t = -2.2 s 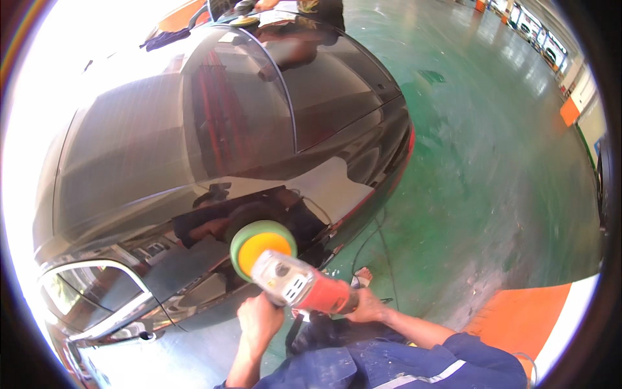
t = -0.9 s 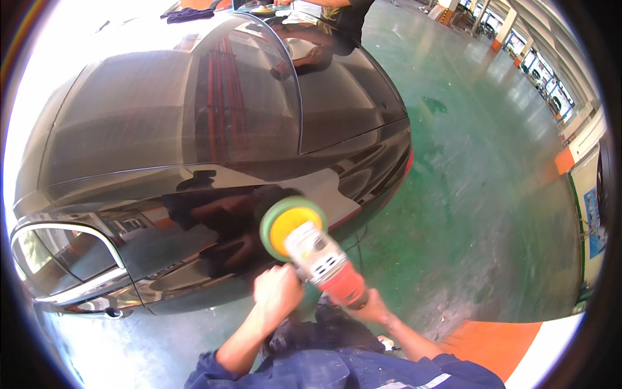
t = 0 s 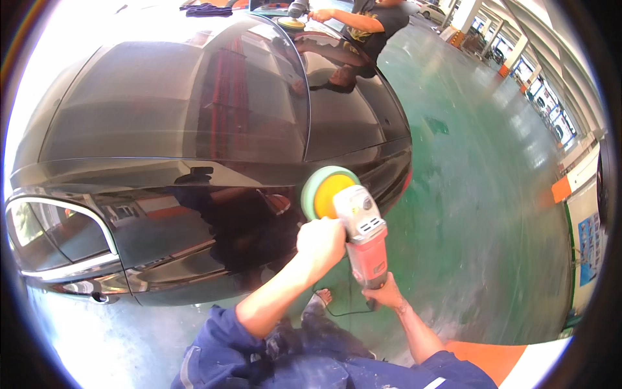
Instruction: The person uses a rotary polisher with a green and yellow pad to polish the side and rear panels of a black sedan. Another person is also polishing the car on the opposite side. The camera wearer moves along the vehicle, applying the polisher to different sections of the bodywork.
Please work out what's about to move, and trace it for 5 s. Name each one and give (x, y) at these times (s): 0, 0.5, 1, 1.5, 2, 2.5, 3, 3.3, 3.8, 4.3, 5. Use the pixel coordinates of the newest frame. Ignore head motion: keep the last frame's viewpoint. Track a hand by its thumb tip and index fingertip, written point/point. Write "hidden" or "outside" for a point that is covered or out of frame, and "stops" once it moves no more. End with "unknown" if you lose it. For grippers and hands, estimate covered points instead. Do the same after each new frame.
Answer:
red rotary polisher with green and yellow pad: (358, 222) (258, 277) (218, 306) (329, 245) (167, 276) (270, 237) (132, 210) (266, 207) (305, 207) (75, 201) (79, 201)
left hand: (334, 243)/(331, 241) (234, 304)/(233, 303) (206, 325)/(203, 323) (285, 284)/(280, 280) (153, 295)/(147, 292) (233, 276)/(226, 270) (102, 232)/(97, 231) (216, 233)/(207, 231) (247, 212)/(245, 206) (48, 215)/(44, 208) (56, 195)/(53, 189)
right hand: (362, 290)/(367, 285) (297, 321)/(300, 306) (274, 330)/(279, 319) (347, 306)/(349, 296) (227, 297)/(229, 283) (294, 297)/(296, 285) (197, 300)/(203, 276) (306, 298)/(306, 285) (325, 296)/(331, 294) (111, 311)/(121, 295) (112, 330)/(120, 323)

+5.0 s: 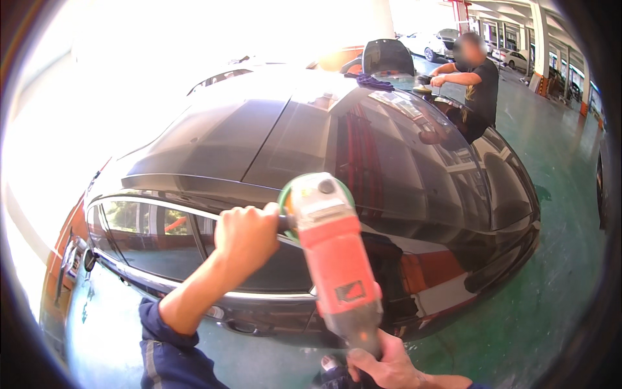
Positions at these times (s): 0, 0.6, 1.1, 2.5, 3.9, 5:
red rotary polisher with green and yellow pad: (330, 243) (251, 243) (255, 241) (210, 238) (328, 280) (271, 259)
left hand: (266, 228)/(263, 221) (200, 227)/(197, 218) (206, 228)/(203, 218) (176, 234)/(168, 225) (267, 264)/(264, 266) (224, 252)/(222, 244)
right hand: (347, 361)/(347, 355) (277, 340)/(278, 331) (271, 344)/(275, 337) (223, 329)/(237, 317) (302, 363)/(307, 362) (275, 351)/(285, 341)

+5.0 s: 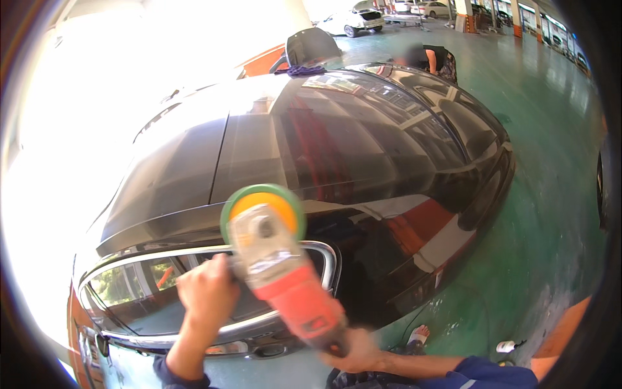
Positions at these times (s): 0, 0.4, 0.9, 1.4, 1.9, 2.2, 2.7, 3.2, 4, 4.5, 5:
red rotary polisher with green and yellow pad: (277, 267) (203, 255) (308, 246) (220, 265) (321, 251) (221, 260) (386, 238) (259, 247) (129, 268) (264, 273) (168, 280)
left hand: (227, 280)/(223, 272) (159, 257)/(157, 254) (237, 232)/(232, 222) (171, 263)/(168, 255) (247, 234)/(240, 226) (167, 258)/(166, 249) (319, 225)/(316, 223) (197, 244)/(194, 238) (112, 267)/(111, 266) (214, 286)/(205, 283) (146, 285)/(138, 289)
right hand: (322, 357)/(326, 343) (255, 353)/(264, 334) (332, 359)/(335, 347) (274, 365)/(277, 346) (346, 363)/(347, 354) (270, 362)/(277, 351) (407, 341)/(407, 341) (300, 357)/(304, 354) (153, 343)/(180, 346) (320, 376)/(327, 369) (231, 356)/(238, 333)

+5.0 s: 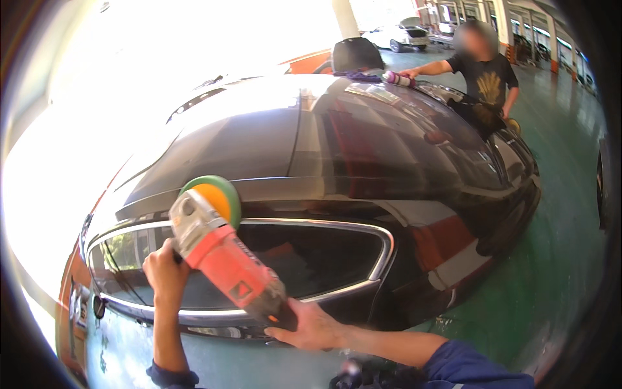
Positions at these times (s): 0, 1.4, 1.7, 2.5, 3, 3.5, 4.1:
red rotary polisher with green and yellow pad: (218, 247) (351, 259) (440, 265) (374, 266) (367, 282) (444, 260) (360, 275)
left hand: (188, 250)/(176, 253) (308, 267)/(307, 257) (406, 259)/(406, 261) (338, 275)/(338, 275) (340, 293)/(344, 295) (416, 254)/(416, 257) (332, 287)/(335, 283)
right hand: (271, 333)/(279, 311) (368, 342)/(370, 327) (413, 341)/(414, 339) (382, 344)/(382, 334) (380, 355)/(379, 345) (414, 340)/(414, 340) (382, 343)/(382, 334)

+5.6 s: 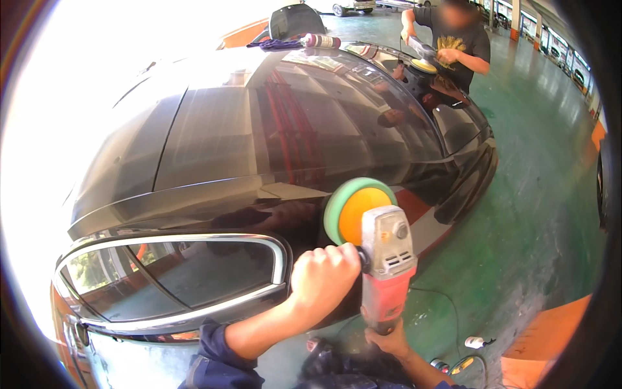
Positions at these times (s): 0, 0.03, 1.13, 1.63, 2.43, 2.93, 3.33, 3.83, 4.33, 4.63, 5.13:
red rotary polisher with green and yellow pad: (385, 253) (379, 251) (356, 275) (349, 292) (351, 267) (356, 283) (367, 282) (357, 307) (401, 294) (291, 334) (210, 348)
left hand: (336, 261)/(334, 265) (329, 263)/(326, 267) (313, 301)/(313, 305) (310, 321)/(310, 324) (310, 297)/(309, 298) (328, 315)/(325, 311) (336, 316)/(335, 313) (338, 334)/(335, 330) (364, 322)/(364, 317) (257, 355)/(254, 352) (200, 362)/(196, 361)
right hand: (365, 334)/(369, 327) (361, 334)/(365, 327) (363, 340)/(365, 327) (359, 347)/(359, 332) (355, 327)/(357, 311) (371, 321)/(376, 312) (375, 322)/(379, 311) (386, 337)/(392, 326) (396, 349)/(415, 338) (310, 369)/(315, 359) (253, 371)/(257, 364)

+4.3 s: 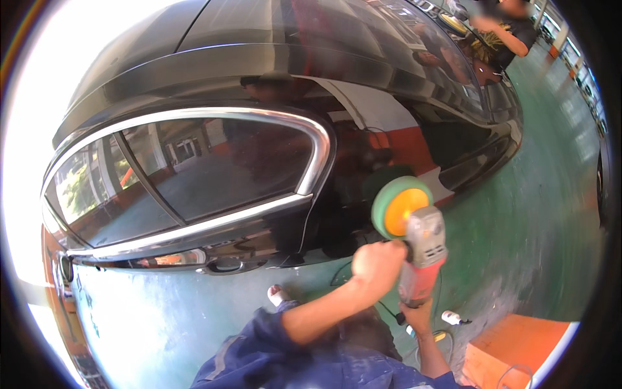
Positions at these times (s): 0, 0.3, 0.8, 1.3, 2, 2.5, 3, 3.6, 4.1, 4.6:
red rotary polisher with green and yellow pad: (421, 240) (296, 267) (199, 277) (286, 266) (219, 275) (290, 270) (179, 285) (223, 276) (169, 279) (169, 273)
left hand: (388, 263)/(388, 256) (255, 290)/(253, 285) (186, 294)/(181, 293) (246, 286)/(244, 282) (201, 293)/(197, 287) (242, 287)/(239, 286) (168, 299)/(164, 296) (187, 290)/(185, 288) (149, 289)/(147, 287) (154, 285)/(152, 282)
right hand: (398, 302)/(417, 293) (308, 311)/(315, 300) (243, 308)/(249, 299) (296, 315)/(305, 312) (258, 305)/(263, 288) (286, 309)/(294, 303) (216, 306)/(220, 300) (234, 311)/(240, 307) (186, 305)/(190, 299) (197, 309)/(201, 303)

